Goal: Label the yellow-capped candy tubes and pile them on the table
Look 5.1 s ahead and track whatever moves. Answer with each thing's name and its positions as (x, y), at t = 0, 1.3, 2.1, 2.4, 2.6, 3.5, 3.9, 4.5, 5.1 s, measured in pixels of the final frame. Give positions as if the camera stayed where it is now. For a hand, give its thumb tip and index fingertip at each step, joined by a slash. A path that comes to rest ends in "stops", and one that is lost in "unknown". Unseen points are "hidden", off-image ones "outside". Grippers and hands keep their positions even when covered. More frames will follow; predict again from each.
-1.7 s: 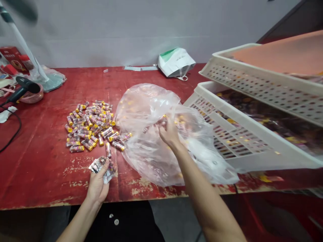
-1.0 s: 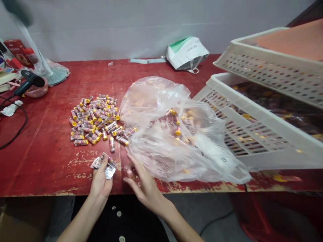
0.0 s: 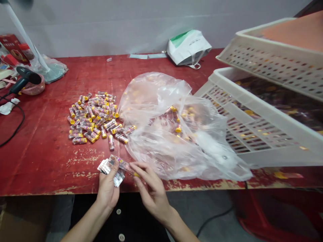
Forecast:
stack of printed labels: (111, 171) (107, 163) (107, 168) (110, 170) (108, 169) (106, 162) (105, 162) (102, 167) (108, 168)
yellow-capped candy tube: (129, 169) (125, 154) stops
yellow-capped candy tube: hidden hidden (138, 172) (133, 166) (126, 168) (121, 139) stops
yellow-capped candy tube: hidden hidden hidden hidden hidden (171, 110) (165, 123) (137, 156) (126, 169)
left hand: (119, 161)/(114, 159) (114, 153)/(111, 153) (111, 155)/(109, 159) (115, 158)/(113, 159) (114, 157)/(113, 160) (113, 155)/(111, 151) (111, 151)/(108, 151) (108, 153)/(105, 155) (114, 158)/(112, 157)

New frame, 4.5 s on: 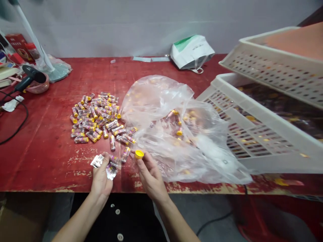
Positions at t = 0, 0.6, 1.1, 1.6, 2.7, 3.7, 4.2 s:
stack of printed labels: (103, 165) (109, 167) (113, 161) (107, 159) (107, 165) (109, 165) (114, 166)
yellow-capped candy tube: (138, 156) (127, 167) (132, 145) (124, 140) stops
yellow-capped candy tube: hidden hidden hidden hidden (132, 163) (128, 170) (125, 160)
left hand: (109, 153)/(106, 154) (116, 157)/(113, 157) (116, 151)/(116, 150) (114, 152)/(112, 151) (113, 152)/(112, 152) (120, 157)/(115, 153) (127, 161)/(123, 157)
right hand: (137, 159)/(132, 152) (136, 174)/(130, 163) (139, 152)/(135, 147) unknown

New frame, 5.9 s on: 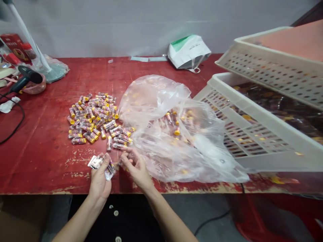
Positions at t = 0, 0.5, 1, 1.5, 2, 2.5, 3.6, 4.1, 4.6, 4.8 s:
stack of printed labels: (101, 165) (105, 166) (105, 167) (105, 167) (106, 169) (107, 168) (104, 162) (105, 165) (107, 166) (109, 167)
yellow-capped candy tube: (126, 160) (130, 173) (129, 173) (126, 176) (127, 178) (124, 170) (118, 138) stops
yellow-capped candy tube: hidden hidden hidden hidden hidden hidden (168, 121) (130, 159) (133, 169) (131, 170)
left hand: (109, 155)/(104, 154) (109, 154)/(108, 154) (109, 156)/(108, 154) (109, 155)/(108, 155) (113, 157)/(111, 158) (118, 161)/(113, 157) (112, 154)/(108, 152) (113, 155)/(107, 154) (115, 154)/(112, 154) (117, 156)/(112, 154)
right hand: (121, 157)/(121, 151) (128, 176)/(125, 169) (133, 179)/(128, 171) (133, 184)/(127, 176) (134, 183)/(129, 173) (134, 181)/(129, 166) (152, 121)/(154, 120) (124, 157)/(123, 157) (134, 174)/(131, 164) (136, 176)/(133, 163)

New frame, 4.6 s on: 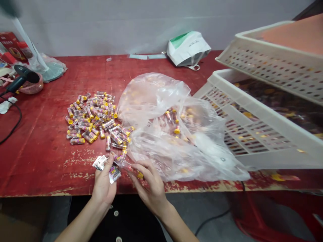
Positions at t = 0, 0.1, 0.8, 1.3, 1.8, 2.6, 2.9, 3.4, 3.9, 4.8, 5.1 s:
stack of printed labels: (106, 167) (107, 168) (108, 165) (96, 156) (98, 161) (94, 164) (95, 165) (100, 167) (101, 168) (104, 167) (95, 171)
yellow-capped candy tube: (132, 169) (130, 171) (122, 163) (105, 148) (116, 136) hidden hidden hidden hidden hidden hidden
yellow-capped candy tube: hidden hidden hidden hidden hidden (122, 160) (134, 152) (135, 168) (130, 171) (124, 175) (127, 183)
left hand: (113, 155)/(110, 155) (116, 156)/(111, 154) (121, 163)/(113, 153) (105, 148)/(100, 146) (105, 156)/(102, 150) (105, 156)/(97, 153) (102, 154)/(97, 155) (108, 157)/(103, 157) (112, 161)/(109, 159) (110, 165)/(105, 159) (107, 167)/(104, 166)
right hand: (133, 175)/(130, 164) (135, 176)/(132, 163) (132, 171)/(127, 161) (129, 151)/(126, 140) (163, 110)/(165, 107) (111, 162)/(111, 157) (129, 155)/(127, 148) (133, 169)/(136, 160) (131, 177)/(133, 166) (117, 167)/(116, 167) (119, 174)/(115, 172)

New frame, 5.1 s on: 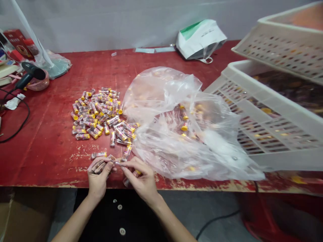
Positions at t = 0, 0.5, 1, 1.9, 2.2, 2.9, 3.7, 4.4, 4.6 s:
stack of printed labels: (100, 165) (95, 167) (99, 168) (106, 169) (105, 169) (85, 165) (107, 161) (101, 164) (102, 164)
yellow-capped candy tube: (132, 177) (132, 183) (135, 173) (124, 170) (117, 167) (105, 149) (101, 137) stops
yellow-capped candy tube: hidden hidden hidden hidden hidden hidden (187, 122) (126, 161) (129, 168)
left hand: (112, 162)/(109, 161) (108, 165)/(105, 160) (106, 160)/(102, 165) (117, 164)/(112, 162) (117, 165)/(110, 157) (94, 156)/(91, 154) (111, 151)/(112, 151) (107, 151)/(105, 154) (106, 152)/(105, 154)
right hand: (123, 169)/(120, 166) (117, 169)/(118, 174) (139, 161)/(136, 160) (131, 181)/(127, 162) (128, 173)/(121, 166) (117, 151)/(115, 146) (175, 126)/(172, 121) (125, 159)/(121, 153) (127, 171)/(126, 157)

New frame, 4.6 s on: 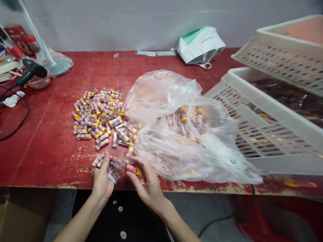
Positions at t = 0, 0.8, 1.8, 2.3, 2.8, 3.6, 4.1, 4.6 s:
stack of printed labels: (105, 165) (111, 168) (111, 169) (99, 153) (108, 159) (103, 163) (107, 164) (106, 164)
yellow-capped candy tube: (133, 169) (132, 171) (122, 164) (109, 143) (104, 144) stops
yellow-capped candy tube: hidden hidden hidden hidden (189, 112) (130, 164) (137, 162) (134, 171)
left hand: (110, 153)/(108, 155) (121, 163)/(117, 162) (122, 168)/(116, 154) (109, 148)/(104, 141) (113, 152)/(111, 150) (113, 155)/(108, 156) stops
right hand: (131, 173)/(130, 159) (134, 176)/(132, 164) (132, 173)/(130, 164) (154, 145)/(150, 136) (173, 115)/(163, 116) (120, 159)/(121, 164) (140, 164)/(140, 156) (136, 178)/(140, 170)

